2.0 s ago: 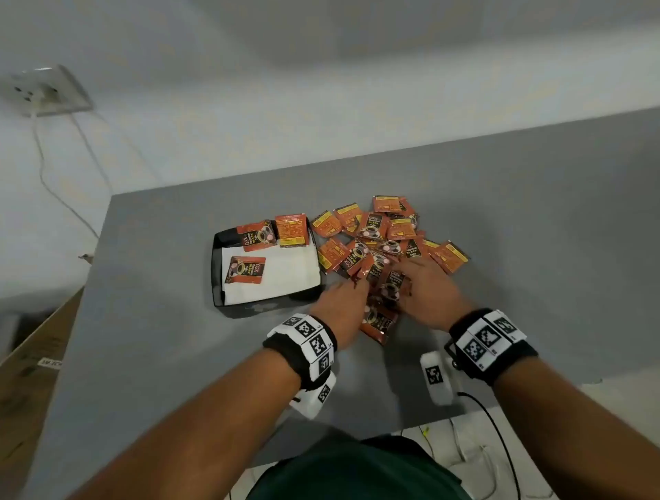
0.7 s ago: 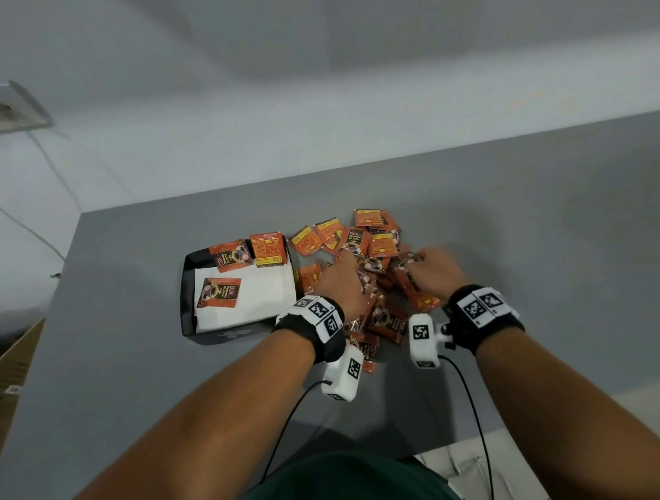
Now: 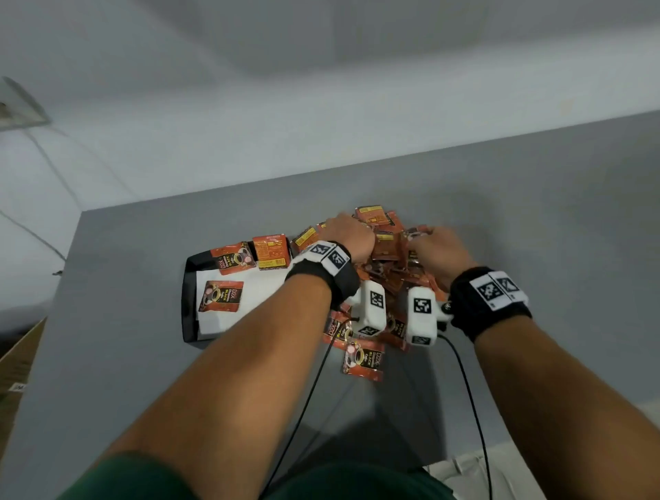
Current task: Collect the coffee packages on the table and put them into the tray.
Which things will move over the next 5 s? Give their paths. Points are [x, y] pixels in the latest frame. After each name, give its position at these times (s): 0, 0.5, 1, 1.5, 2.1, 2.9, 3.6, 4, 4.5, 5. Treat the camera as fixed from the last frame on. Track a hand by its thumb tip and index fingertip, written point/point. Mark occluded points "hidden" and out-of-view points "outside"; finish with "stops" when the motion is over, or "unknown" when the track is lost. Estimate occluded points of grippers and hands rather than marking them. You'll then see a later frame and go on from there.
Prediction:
bunch of orange coffee packets: hidden hidden hidden [397, 240] [366, 256] [395, 221] [399, 215] [415, 278] [365, 318] [350, 273]
bunch of orange coffee packets: hidden hidden hidden hidden hidden hidden hidden hidden [343, 230] [245, 284]
left hand: [365, 237]/[363, 249] [359, 240]/[358, 247] [339, 253]/[334, 272] [346, 293]/[339, 299] [341, 245]/[337, 231] [355, 242]/[347, 238] [359, 262]/[351, 275] [361, 278]/[353, 286] [350, 230]/[347, 211] [249, 291]/[249, 263]
right hand: [411, 247]/[404, 253] [392, 243]/[389, 250] [362, 255]/[374, 250] [390, 249]/[389, 253] [358, 269]/[370, 270] [387, 231]/[386, 239] [390, 225]/[386, 229] [406, 293]/[405, 283] [367, 336]/[355, 296] [344, 287]/[345, 275]

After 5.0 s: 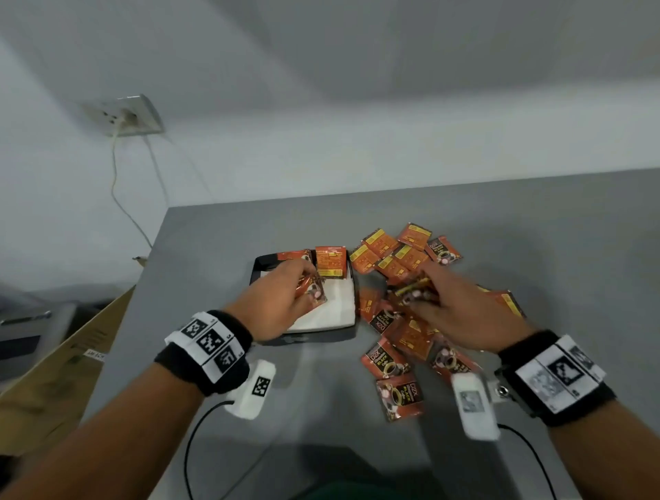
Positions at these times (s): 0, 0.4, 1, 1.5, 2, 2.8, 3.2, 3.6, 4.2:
bunch of orange coffee packets: [415, 291] [313, 302] [319, 316] [322, 320] hidden hidden hidden hidden hidden
bunch of orange coffee packets: [310, 288] [292, 313] [289, 324] [296, 324] [275, 323] stops
bunch of orange coffee packets: hidden hidden hidden hidden hidden hidden hidden [433, 271] [458, 256]
left hand: [315, 294]/[316, 269] [290, 317]/[298, 296] [302, 343]/[297, 306] [302, 339]/[304, 288] [409, 308]/[409, 294] [403, 267]/[406, 256] [407, 280]/[387, 249] [410, 282]/[394, 250] [401, 282]/[389, 253]
right hand: [407, 303]/[409, 292] [325, 300]/[320, 293] [315, 341]/[318, 291] [315, 341]/[321, 290] [441, 307]/[449, 301] [435, 308]/[444, 305] [448, 303]/[446, 290] [423, 274]/[438, 270] [449, 257]/[455, 256]

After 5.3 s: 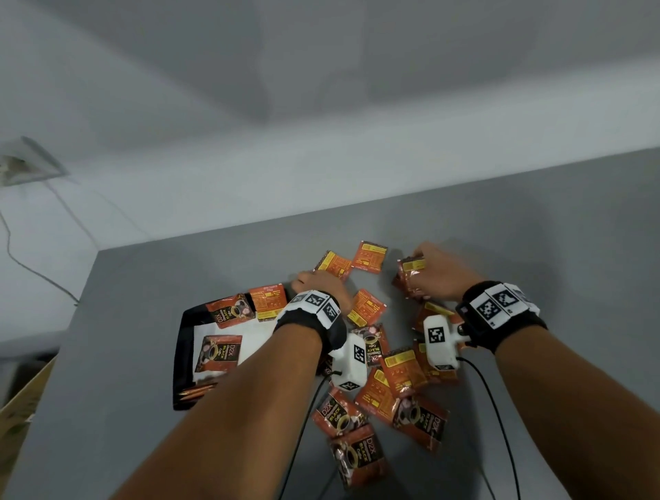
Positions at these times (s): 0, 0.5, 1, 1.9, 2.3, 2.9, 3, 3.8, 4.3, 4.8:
bunch of orange coffee packets: [411, 275] [371, 311] [377, 288] [395, 274] [396, 276] [364, 343] [365, 343] [339, 299] [263, 362] [253, 367]
bunch of orange coffee packets: hidden hidden hidden [358, 259] [368, 272] [332, 260] [316, 267] [248, 348] [249, 363] [257, 363]
left hand: [336, 304]/[317, 289] [340, 308]/[327, 276] [343, 314]/[322, 285] [364, 273]/[352, 269] [372, 291]/[364, 259] [333, 267]/[328, 260] [313, 274]/[309, 266] [212, 377]/[221, 357] [221, 400]/[220, 370] [226, 411]/[230, 351]
right hand: [399, 276]/[406, 272] [382, 328]/[351, 293] [380, 295]/[374, 276] [397, 279]/[395, 252] [394, 284]/[397, 258] [373, 360]/[356, 327] [370, 365]/[361, 328] [318, 317]/[322, 299] [232, 395]/[244, 367] [226, 409]/[223, 333]

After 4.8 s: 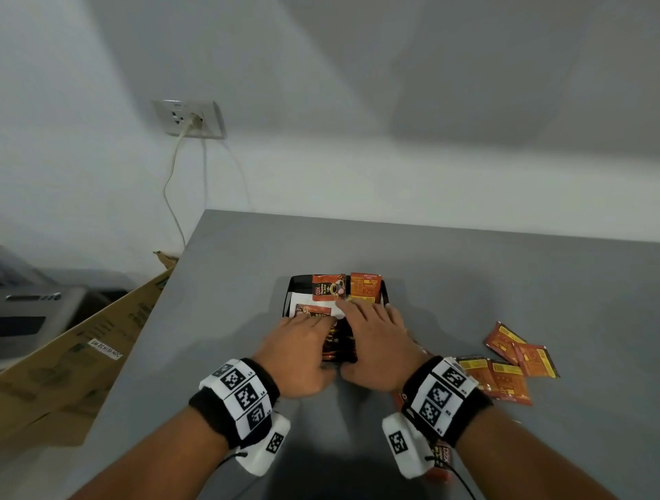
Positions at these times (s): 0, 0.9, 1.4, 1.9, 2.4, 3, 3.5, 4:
bunch of orange coffee packets: [345, 340] [354, 341] [361, 339] [369, 337] stops
bunch of orange coffee packets: [330, 342] [321, 337] [306, 333] stops
bunch of orange coffee packets: hidden hidden hidden hidden [542, 360] [540, 371] [532, 342] [501, 342]
left hand: [336, 366]/[338, 319] [329, 339]/[336, 309] [433, 341]/[440, 332] [420, 364]/[427, 338] [404, 353]/[403, 333] [426, 348]/[424, 332] [436, 336]/[422, 303] [443, 353]/[442, 333]
right hand: [338, 364]/[338, 301] [339, 353]/[348, 308] [473, 372]/[465, 343] [490, 371]/[477, 356] [549, 357]/[540, 347] [540, 381]/[538, 350] [539, 348]/[533, 337] [511, 360]/[509, 334]

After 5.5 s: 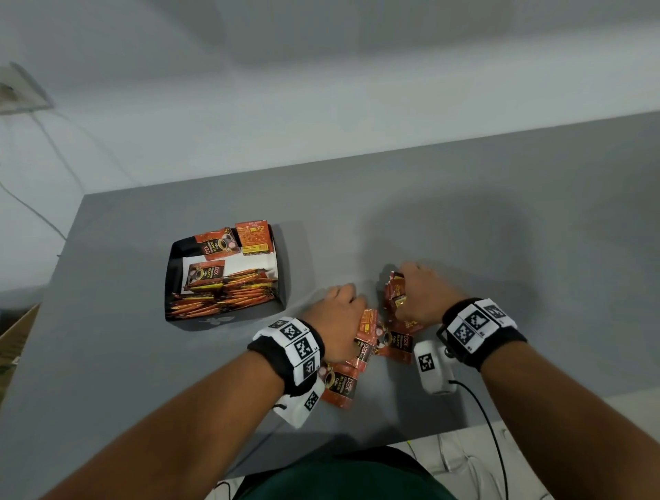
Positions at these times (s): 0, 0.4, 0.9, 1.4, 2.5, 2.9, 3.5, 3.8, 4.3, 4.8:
orange coffee packet, cup picture: [340, 386] [340, 386] [330, 407] [322, 410] hidden hidden hidden hidden hidden hidden
orange coffee packet, yellow label: [366, 327] [361, 322] [348, 382] [343, 382] hidden hidden hidden hidden hidden hidden
bunch of orange coffee packets: [396, 297] [402, 294] [385, 338] [384, 337] [229, 270] [229, 271] hidden hidden hidden hidden
small stack of orange coffee packets: hidden hidden hidden hidden hidden hidden [217, 245] [215, 257] [223, 262] [210, 260]
left hand: [355, 349]/[363, 308] [347, 335]/[355, 315] [329, 393]/[360, 359] [325, 391]/[338, 363] [216, 285]/[220, 263] [206, 261]/[225, 255] [214, 250]/[216, 227] [205, 254]/[203, 256] [206, 268]/[211, 257] [198, 267]/[216, 253]
right hand: [398, 317]/[400, 282] [394, 298]/[396, 293] [390, 355]/[385, 322] [383, 354]/[378, 315] [218, 277]/[228, 263] [224, 257]/[237, 263] [226, 255]/[242, 251] [230, 262]/[240, 266] [225, 268]/[236, 263] [235, 269]/[239, 266]

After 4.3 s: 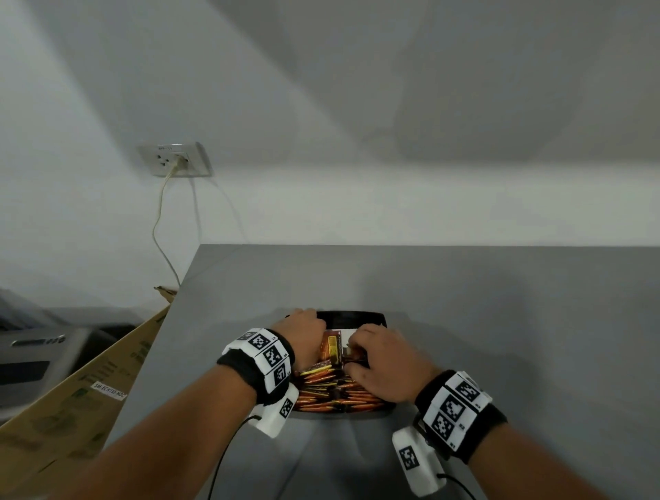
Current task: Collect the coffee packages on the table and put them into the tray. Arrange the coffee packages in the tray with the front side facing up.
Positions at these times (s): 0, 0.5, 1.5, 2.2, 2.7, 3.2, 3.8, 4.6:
small stack of orange coffee packets: [331, 345] [326, 346] [325, 363] [341, 342] [344, 337] [339, 336] [313, 321] [311, 317]
orange black-coffee packet: hidden hidden hidden hidden hidden [362, 314] [356, 323] [346, 336]
left hand: [314, 349]/[319, 336] [315, 352]/[332, 339] [337, 383]/[334, 348] [349, 331]/[389, 337] [351, 337]/[376, 324] [348, 330]/[364, 302] [340, 324]/[341, 290] [334, 321]/[336, 293]
right hand: [344, 361]/[351, 354] [357, 366]/[354, 358] [353, 345]/[350, 337] [339, 354]/[331, 333] [329, 380]/[319, 296] [362, 327]/[361, 301] [366, 324]/[360, 327] [359, 344]/[347, 349]

